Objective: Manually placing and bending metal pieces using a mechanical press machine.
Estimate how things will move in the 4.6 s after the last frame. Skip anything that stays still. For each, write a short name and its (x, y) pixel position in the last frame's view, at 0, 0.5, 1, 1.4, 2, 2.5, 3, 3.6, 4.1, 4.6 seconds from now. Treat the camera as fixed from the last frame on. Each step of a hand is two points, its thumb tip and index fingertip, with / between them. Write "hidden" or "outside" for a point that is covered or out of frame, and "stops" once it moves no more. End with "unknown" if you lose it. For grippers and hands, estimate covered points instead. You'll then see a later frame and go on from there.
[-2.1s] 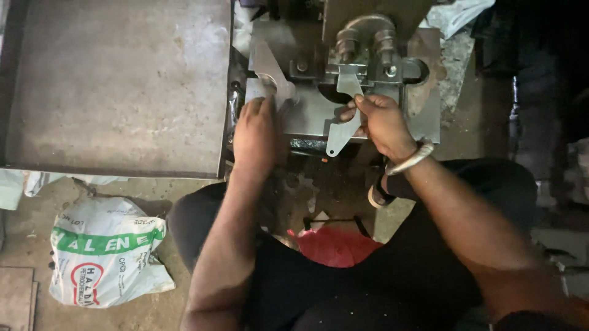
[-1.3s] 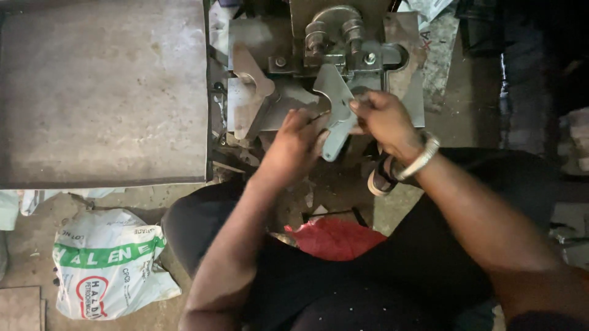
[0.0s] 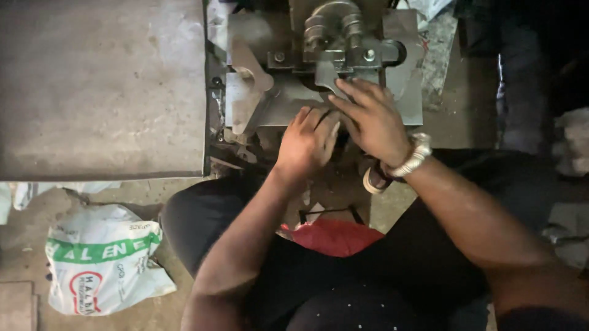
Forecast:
flat V-shaped metal plate: (333, 85) (333, 102) (334, 99) (355, 107) (410, 55) (411, 51) (411, 51) (411, 51) (411, 51) hidden
flat V-shaped metal plate: (258, 83) (258, 83) (257, 74) (329, 87) (341, 89) (333, 80) (338, 110) (337, 101) (359, 109) (413, 56)
flat V-shaped metal plate: hidden hidden hidden (258, 83) (258, 83) (258, 83) (258, 83) (261, 75) (327, 93) (341, 88)
left hand: (336, 130)/(336, 109) (258, 114)/(251, 95) (262, 113)/(260, 86) (325, 127)/(327, 105) (341, 128)/(341, 103) (338, 130)/(337, 108) (265, 108)/(250, 81) (260, 117)/(256, 88) (311, 132)/(320, 110) (343, 126)/(341, 102)
right hand: (344, 120)/(334, 99) (339, 88)/(332, 98) (338, 85)/(331, 92) (362, 96)/(360, 96) (415, 46)/(425, 36) (345, 124)/(335, 93) (343, 94)/(334, 103) (340, 82)/(332, 93) (368, 102)/(363, 103) (429, 46)/(431, 41)

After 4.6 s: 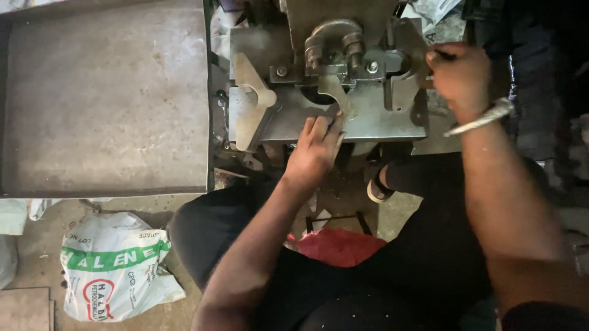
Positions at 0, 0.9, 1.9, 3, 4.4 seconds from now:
flat V-shaped metal plate: (340, 100) (326, 130) (383, 112) (401, 60) (401, 60)
flat V-shaped metal plate: (260, 97) (260, 97) hidden (329, 100) (333, 109)
flat V-shaped metal plate: hidden hidden (256, 106) (256, 106) (289, 103)
left hand: (342, 138)/(340, 114) (289, 122)/(277, 99) (350, 128)/(353, 109) (332, 136)/(332, 112) (287, 133)/(285, 113)
right hand: (430, 56)/(432, 51) (339, 138)/(334, 136) (394, 101)/(392, 103) (376, 95)/(376, 76) (334, 97)/(330, 103)

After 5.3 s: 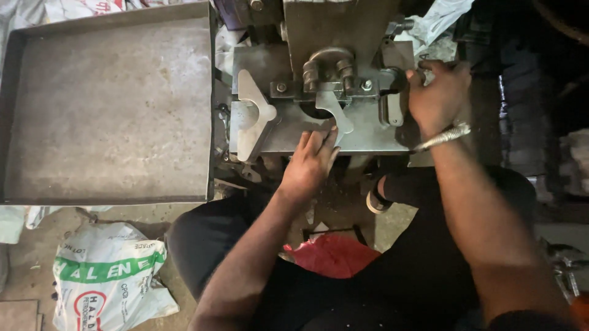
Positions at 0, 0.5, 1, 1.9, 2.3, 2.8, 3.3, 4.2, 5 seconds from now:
flat V-shaped metal plate: (338, 118) (329, 113) (329, 133) (337, 138) (427, 83) (403, 79) (403, 79) (403, 79) hidden
flat V-shaped metal plate: (261, 112) (261, 112) (261, 112) (325, 123) (343, 116) (343, 114) (316, 146) (335, 126) (412, 87)
flat V-shaped metal plate: hidden hidden hidden (263, 109) (263, 109) (263, 109) (263, 109) (270, 100) (341, 118)
left hand: (338, 153)/(336, 128) (337, 157)/(332, 140) (259, 137)/(245, 115) (319, 156)/(323, 136) (341, 150)/(342, 126) (339, 150)/(338, 126) (322, 166)/(312, 134) (273, 135)/(267, 111) (339, 154)/(337, 131)
right hand: (409, 75)/(423, 68) (343, 149)/(331, 126) (339, 116)/(332, 125) (350, 124)/(347, 125) (432, 76)/(432, 75) (410, 87)/(416, 78) (338, 157)/(330, 144) (338, 111)/(333, 117) (427, 77)/(428, 75)

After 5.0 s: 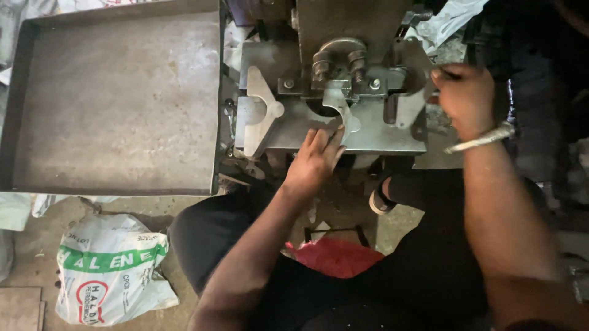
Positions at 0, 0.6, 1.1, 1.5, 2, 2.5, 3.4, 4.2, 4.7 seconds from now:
flat V-shaped metal plate: (345, 115) (344, 111) (339, 135) (339, 123) (337, 120) (431, 89) (417, 79) stops
flat V-shaped metal plate: (269, 109) (269, 109) (269, 109) (269, 109) (310, 113) (347, 112) (334, 106) (342, 125) (344, 123)
flat V-shaped metal plate: hidden hidden hidden hidden (269, 105) (269, 105) (269, 105) (269, 105) (330, 114)
left hand: (342, 151)/(341, 128) (342, 150)/(344, 124) (287, 131)/(279, 109) (266, 137)/(260, 113) (301, 144)/(302, 124) (346, 147)/(344, 124) (338, 151)/(337, 128) (268, 140)/(265, 114) (325, 153)/(331, 132)
right hand: (434, 74)/(436, 72) (374, 126)/(367, 105) (346, 140)/(341, 136) (346, 108)/(338, 116) (347, 110)/(345, 115) (442, 84)/(441, 82) (349, 141)/(337, 116) (348, 111)/(341, 119) (352, 114)/(349, 119)

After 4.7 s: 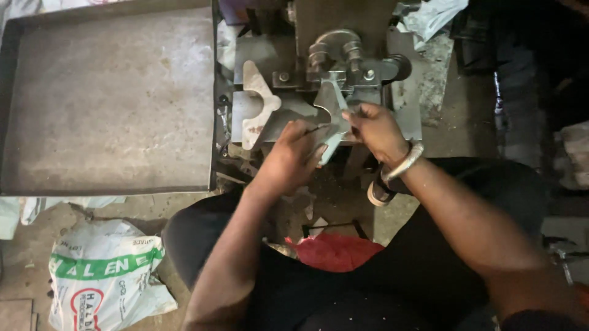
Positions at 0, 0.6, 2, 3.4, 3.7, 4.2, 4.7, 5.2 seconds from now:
flat V-shaped metal plate: (341, 120) (417, 76) (419, 73) hidden hidden hidden hidden hidden
flat V-shaped metal plate: (328, 109) (348, 109) (338, 114) (420, 69) stops
flat V-shaped metal plate: (266, 103) (266, 103) (266, 103) (350, 104) (346, 104) (340, 133) (341, 120) (335, 118)
flat V-shaped metal plate: hidden hidden hidden (285, 89) (285, 89) (285, 89) (285, 89) (325, 101)
left hand: (323, 149)/(329, 128) (345, 143)/(344, 119) (267, 132)/(264, 108) (346, 141)/(348, 117) (343, 143)/(344, 122) (305, 127)/(296, 96) (273, 128)/(267, 110) (303, 136)/(303, 121)
right hand: (348, 110)/(345, 115) (426, 57)/(429, 52) (344, 101)/(340, 109) (431, 56)/(441, 43) (364, 130)/(355, 107) (347, 134)/(343, 134) (343, 96)/(337, 106) (345, 109)/(342, 113)

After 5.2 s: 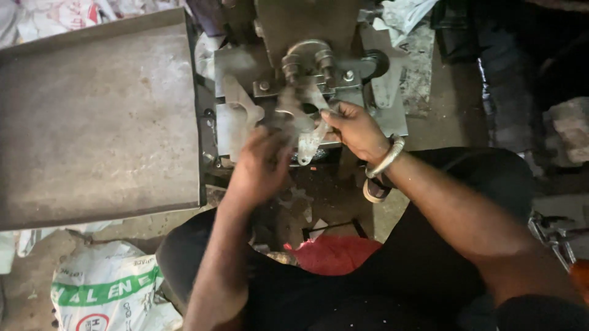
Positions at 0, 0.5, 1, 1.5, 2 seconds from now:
flat V-shaped metal plate: (317, 124) (406, 73) (398, 71) stops
flat V-shaped metal plate: (294, 115) (334, 109) (335, 109) (307, 142) (317, 125)
left hand: (283, 146)/(282, 131) (328, 144)/(326, 121) (331, 145)/(328, 121) (314, 159)/(308, 136) (252, 142)/(245, 123)
right hand: (326, 113)/(324, 118) (416, 69)/(416, 64) (408, 68)/(416, 57) (329, 151)/(316, 134) (325, 104)/(320, 115)

